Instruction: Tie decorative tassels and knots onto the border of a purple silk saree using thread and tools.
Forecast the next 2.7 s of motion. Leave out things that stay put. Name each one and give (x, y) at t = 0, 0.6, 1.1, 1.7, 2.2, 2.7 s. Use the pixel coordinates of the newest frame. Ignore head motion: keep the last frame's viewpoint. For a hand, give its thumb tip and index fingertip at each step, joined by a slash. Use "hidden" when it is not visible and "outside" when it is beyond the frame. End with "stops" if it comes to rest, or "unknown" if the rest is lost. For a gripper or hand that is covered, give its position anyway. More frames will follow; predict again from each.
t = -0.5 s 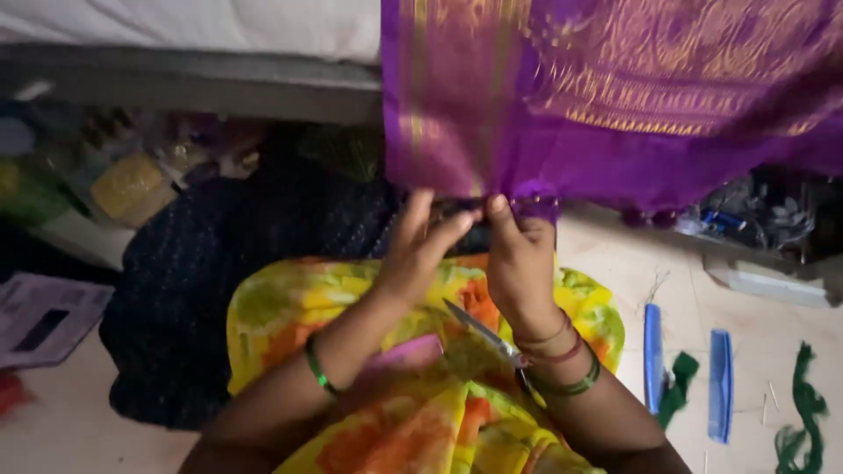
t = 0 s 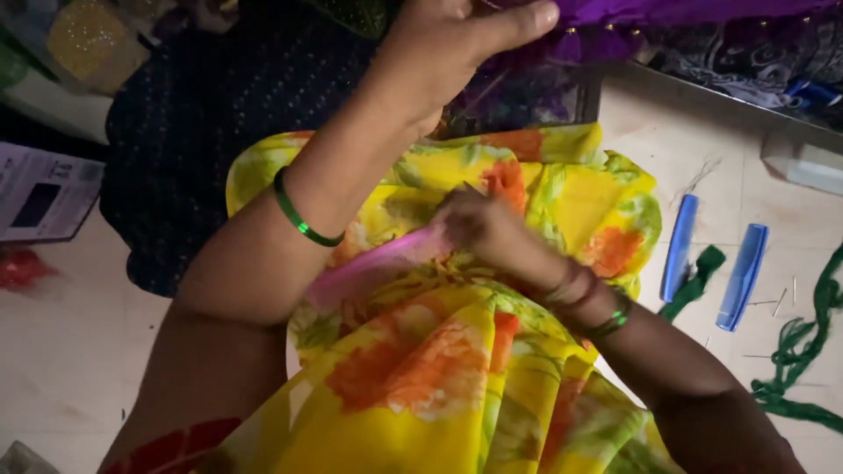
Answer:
pink comb: (379, 263) (516, 135) (549, 114) (445, 246) stops
purple silk saree with gold border: (632, 20) outside outside outside outside outside
left hand: (546, 17)/(542, 7) (561, 29)/(564, 29) (544, 27)/(543, 32) (519, 59)/(528, 63) (538, 57)/(542, 70) (533, 51)/(535, 48)
right hand: (448, 233)/(438, 223) (636, 142)/(631, 102) (655, 129)/(637, 94) (568, 55)/(545, 49) (539, 71)/(515, 80) (607, 63)/(600, 70)

